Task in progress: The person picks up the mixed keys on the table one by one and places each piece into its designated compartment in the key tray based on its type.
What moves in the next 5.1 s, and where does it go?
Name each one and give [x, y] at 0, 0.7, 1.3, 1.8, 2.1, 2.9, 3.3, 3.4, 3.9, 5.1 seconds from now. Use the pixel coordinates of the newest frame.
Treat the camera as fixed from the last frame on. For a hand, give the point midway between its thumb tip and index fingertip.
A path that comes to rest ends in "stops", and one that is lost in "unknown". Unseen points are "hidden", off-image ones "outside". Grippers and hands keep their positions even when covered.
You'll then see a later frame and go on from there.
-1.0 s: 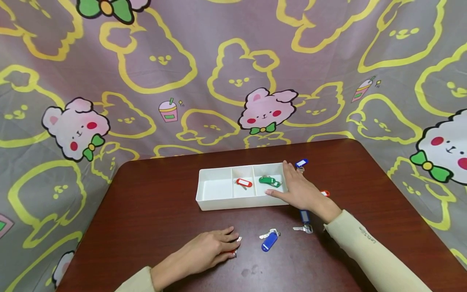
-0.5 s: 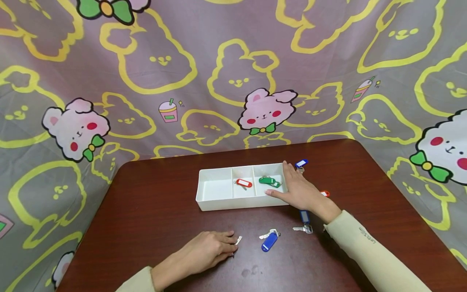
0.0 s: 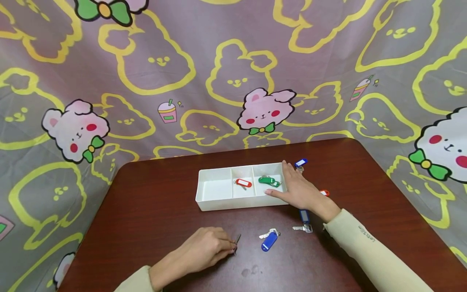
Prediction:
key with red tag: [236, 245] [234, 252] [229, 252] [230, 243] [230, 236] [232, 222] [232, 218] [233, 217] [233, 206] [237, 179]
left hand: [234, 251] [233, 251] [231, 247] [233, 240] [232, 232] [233, 219] [233, 214] [233, 212] [234, 200] [238, 173]

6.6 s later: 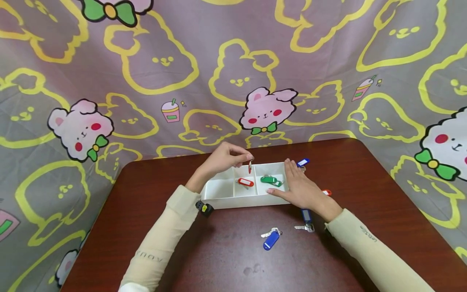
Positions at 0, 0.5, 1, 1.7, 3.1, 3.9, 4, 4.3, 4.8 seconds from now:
key with red tag: [250, 167] [248, 169] [248, 171] [247, 174] [245, 179] stops
left hand: [252, 158] [251, 161] [250, 163] [249, 168] [240, 172] [232, 173] [231, 172] [226, 173] [217, 175]

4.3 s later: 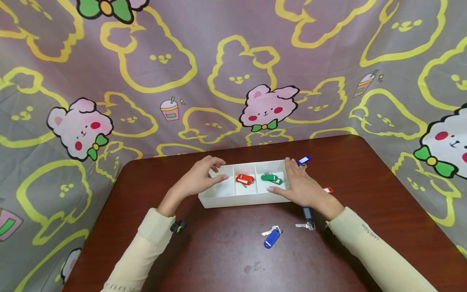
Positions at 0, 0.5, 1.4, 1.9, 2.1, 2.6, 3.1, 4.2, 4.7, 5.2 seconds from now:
left hand: [226, 172] [217, 174] [210, 175] stops
right hand: [278, 174] [278, 174] [283, 180] [285, 184] [283, 187] [279, 196] [276, 205] [275, 219] [276, 224] [275, 228]

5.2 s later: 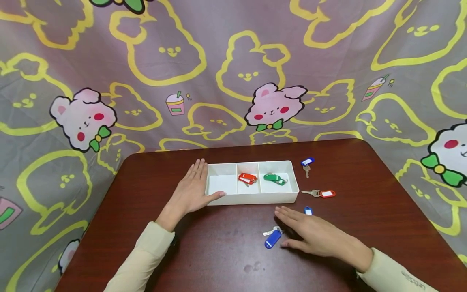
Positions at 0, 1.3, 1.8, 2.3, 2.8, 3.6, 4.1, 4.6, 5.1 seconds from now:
key with blue tag: [273, 237] [273, 237] [272, 236] [270, 237] [270, 238] [272, 232] [271, 227] [263, 222] [258, 207]
right hand: [278, 229] [278, 231] [279, 231] [279, 233] [283, 237] [278, 230] [273, 224] [265, 217] [259, 203]

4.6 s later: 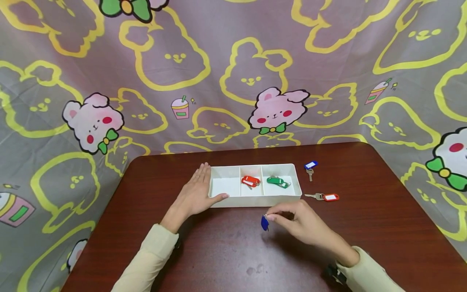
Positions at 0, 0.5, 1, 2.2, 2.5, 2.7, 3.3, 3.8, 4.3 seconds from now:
key with blue tag: [265, 223] [260, 209] [255, 196] [234, 174] [228, 171] [223, 171] [219, 167] [220, 165] [217, 168]
right hand: [267, 219] [261, 205] [254, 191] [230, 166] [225, 164] [220, 163] [215, 159] stops

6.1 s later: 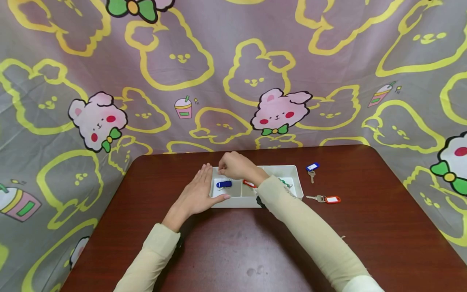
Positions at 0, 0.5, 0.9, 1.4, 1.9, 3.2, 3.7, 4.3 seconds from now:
right hand: [219, 174] [222, 173] [223, 173] [228, 174] [238, 177] [275, 187] [289, 198] [302, 213]

